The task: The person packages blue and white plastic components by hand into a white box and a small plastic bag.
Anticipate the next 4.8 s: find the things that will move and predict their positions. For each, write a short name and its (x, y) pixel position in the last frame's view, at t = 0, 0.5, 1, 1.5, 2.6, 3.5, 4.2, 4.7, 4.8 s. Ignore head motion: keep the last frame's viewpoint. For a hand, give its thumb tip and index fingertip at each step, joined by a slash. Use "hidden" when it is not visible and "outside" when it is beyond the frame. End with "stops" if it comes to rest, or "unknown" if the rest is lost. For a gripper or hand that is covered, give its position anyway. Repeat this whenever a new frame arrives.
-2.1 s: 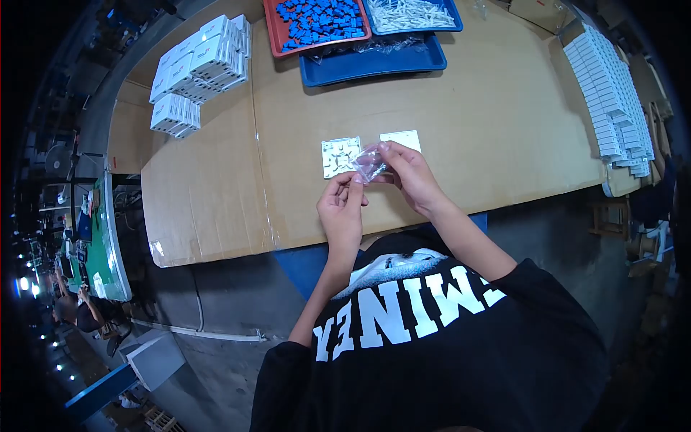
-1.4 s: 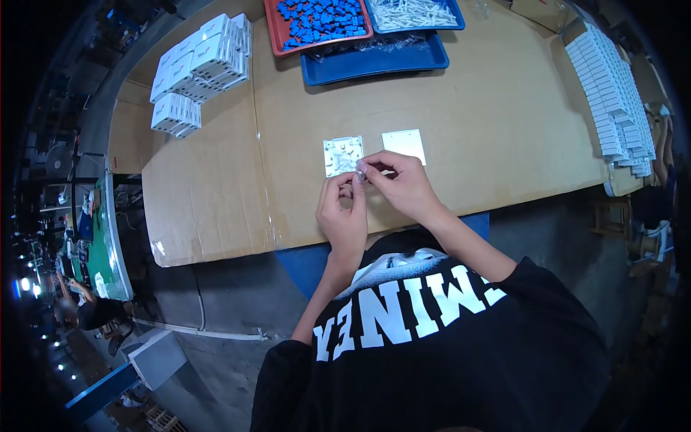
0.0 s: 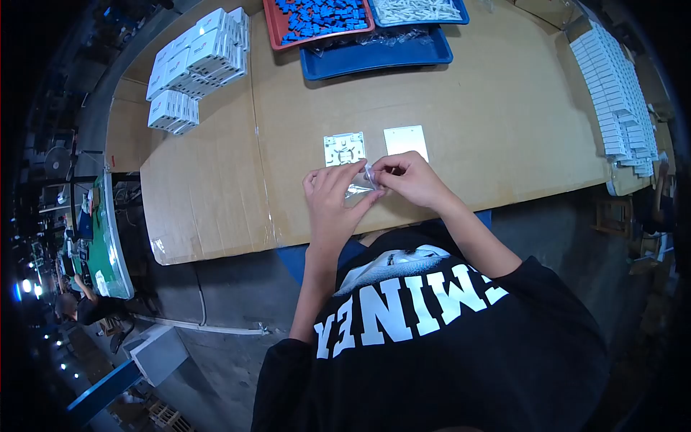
small clear plastic bag: (362, 183) (360, 189) (368, 187) (377, 194) (379, 199) (362, 184) stops
left hand: (380, 194)/(363, 166) (379, 193)/(367, 173) (378, 188)/(379, 180) (370, 180)/(387, 185) (364, 180)/(386, 181) (350, 172)/(373, 167) (352, 170)/(376, 166) stops
right hand: (377, 176)/(370, 177) (378, 179)/(375, 181) (383, 174)/(375, 184) (382, 169)/(387, 192) (371, 176)/(364, 185) (423, 15)/(419, 15) (416, 16)/(413, 14) (411, 15)/(410, 14) (419, 12)/(419, 11)

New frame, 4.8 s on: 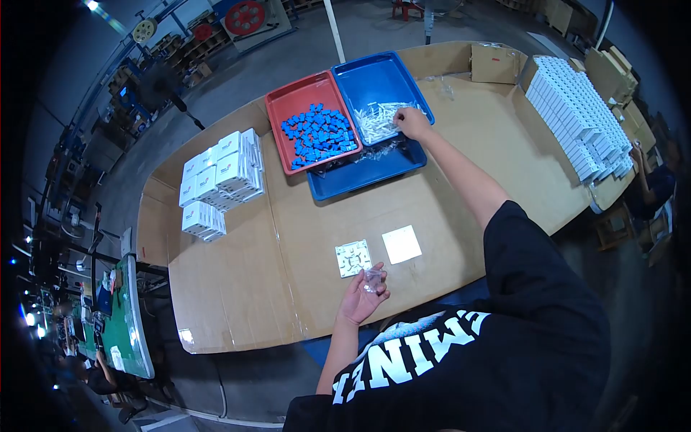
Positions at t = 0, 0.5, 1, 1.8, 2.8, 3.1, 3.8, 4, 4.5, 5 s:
small clear plastic bag: (373, 281) (370, 282) (383, 279) (383, 282) (382, 279) (383, 280) (382, 278) (383, 278) (385, 278) (387, 284)
small white plastic stick: (395, 121) (400, 142) (390, 260) hidden hidden hidden hidden hidden hidden hidden
small white plastic stick: hidden hidden hidden hidden hidden hidden (373, 115) (378, 112) (385, 264) hidden
left hand: (360, 271)/(381, 265) (358, 272)/(379, 266) (371, 271)/(391, 265) (371, 274)/(388, 272) (370, 269)/(392, 264) (370, 268)/(393, 265) (369, 269)/(393, 265) (369, 269)/(392, 265) (372, 270)/(390, 267) (377, 273)/(392, 273)
right hand: (394, 124)/(394, 123) (407, 143)/(398, 140) (396, 255)/(393, 251) (378, 270)/(379, 274) (380, 150)/(380, 145) (368, 148)/(369, 138) (372, 117)/(371, 118) (383, 111)/(374, 108) (390, 259)/(387, 256) (388, 275)/(385, 273)

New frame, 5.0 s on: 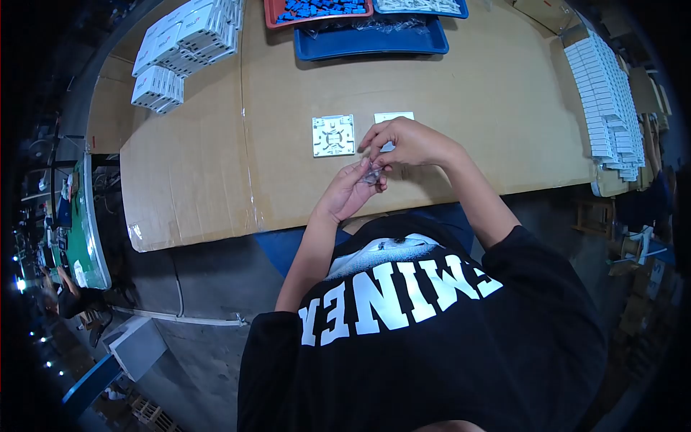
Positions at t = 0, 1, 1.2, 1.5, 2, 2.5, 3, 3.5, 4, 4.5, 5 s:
small white plastic stick: hidden hidden hidden hidden hidden outside (382, 146) (370, 157) hidden hidden hidden
right hand: (378, 164)/(373, 161) (379, 124)/(373, 128) (412, 30)/(408, 28) (421, 3)/(422, 3) (414, 3)/(417, 1) outside (389, 141)/(384, 135) (382, 154)/(378, 151) (368, 156)/(364, 163) (367, 169)/(370, 177) (419, 5)/(414, 0)

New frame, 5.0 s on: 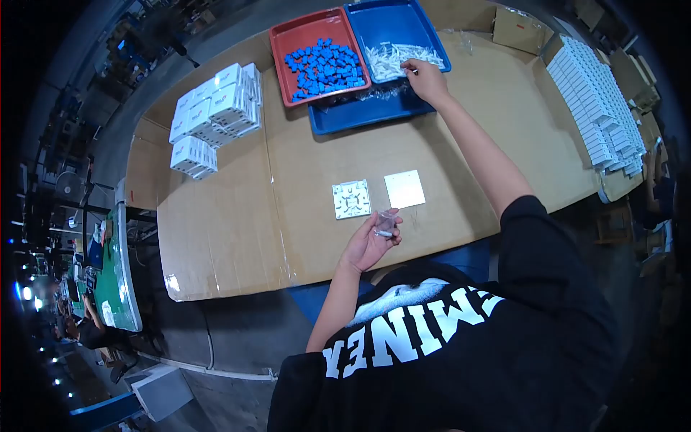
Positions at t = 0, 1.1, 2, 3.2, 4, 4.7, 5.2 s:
small clear plastic bag: (384, 226) (386, 226) (384, 226) (386, 228) (386, 224) (395, 214) (389, 210)
small white plastic stick: hidden (406, 48) (390, 217) hidden hidden hidden hidden
small white plastic stick: hidden hidden hidden hidden hidden (439, 82) (409, 179)
left hand: (374, 213)/(396, 212) (373, 212)/(396, 211) (373, 214)/(394, 216) (373, 219)/(393, 213) (372, 215)/(395, 211) (390, 203)/(411, 192) (369, 199)/(398, 189)
right hand: (406, 70)/(401, 67) (413, 50)/(409, 45) (399, 213)/(392, 209) (381, 216)/(383, 222) (420, 60)/(417, 59) (449, 83)/(437, 77) (433, 171)/(428, 163)

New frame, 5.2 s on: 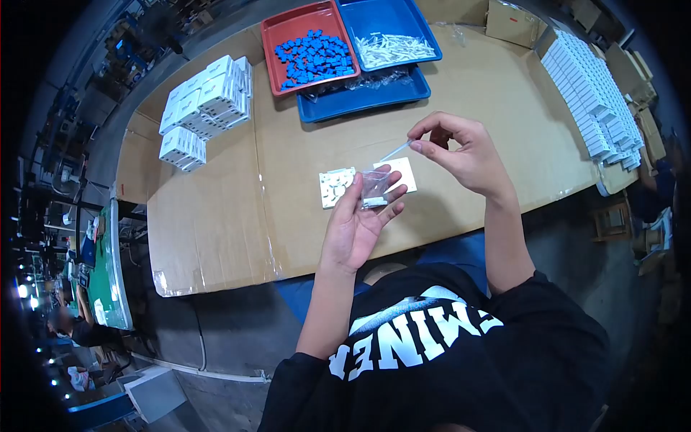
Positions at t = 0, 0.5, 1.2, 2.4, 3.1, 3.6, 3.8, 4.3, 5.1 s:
small clear plastic bag: (375, 189) (387, 220) (390, 230) (384, 239) (387, 245) (387, 245) (389, 248) (391, 241) (384, 241)
small white plastic stick: (394, 152) (389, 208) hidden hidden hidden hidden hidden hidden hidden
left hand: (351, 177)/(384, 168) (372, 206)/(395, 196) (383, 226)/(398, 220) (369, 235)/(367, 227) (369, 243)/(366, 236) (379, 244)/(373, 237) (382, 246)/(375, 239) (380, 242)/(378, 235) (367, 237)/(368, 232)
right hand: (420, 143)/(414, 134) (396, 206)/(391, 200) (404, 231)/(399, 224) (395, 226)/(390, 219) (399, 234)/(395, 230) (391, 241)/(388, 235) (390, 242)/(388, 237) (390, 240)/(389, 235) (395, 229)/(386, 230)

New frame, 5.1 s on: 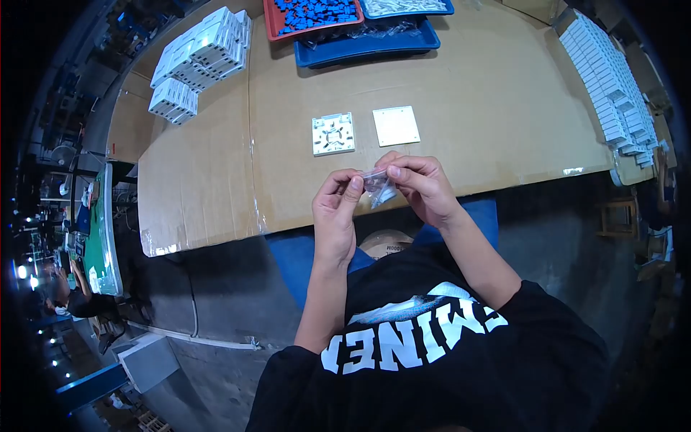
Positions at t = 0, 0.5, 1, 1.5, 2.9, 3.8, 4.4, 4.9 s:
left hand: (357, 180)/(360, 175) (360, 183)/(372, 180) (363, 180)/(359, 174) (367, 182)/(359, 169) (358, 183)/(350, 171) (354, 180)/(341, 167) (355, 182)/(347, 171) (369, 185)/(366, 176)
right hand: (391, 173)/(381, 173) (395, 181)/(383, 177) (387, 183)/(378, 164) (380, 193)/(373, 172) (383, 180)/(377, 172) (379, 183)/(374, 169) (381, 182)/(375, 173) (388, 172)/(380, 164)

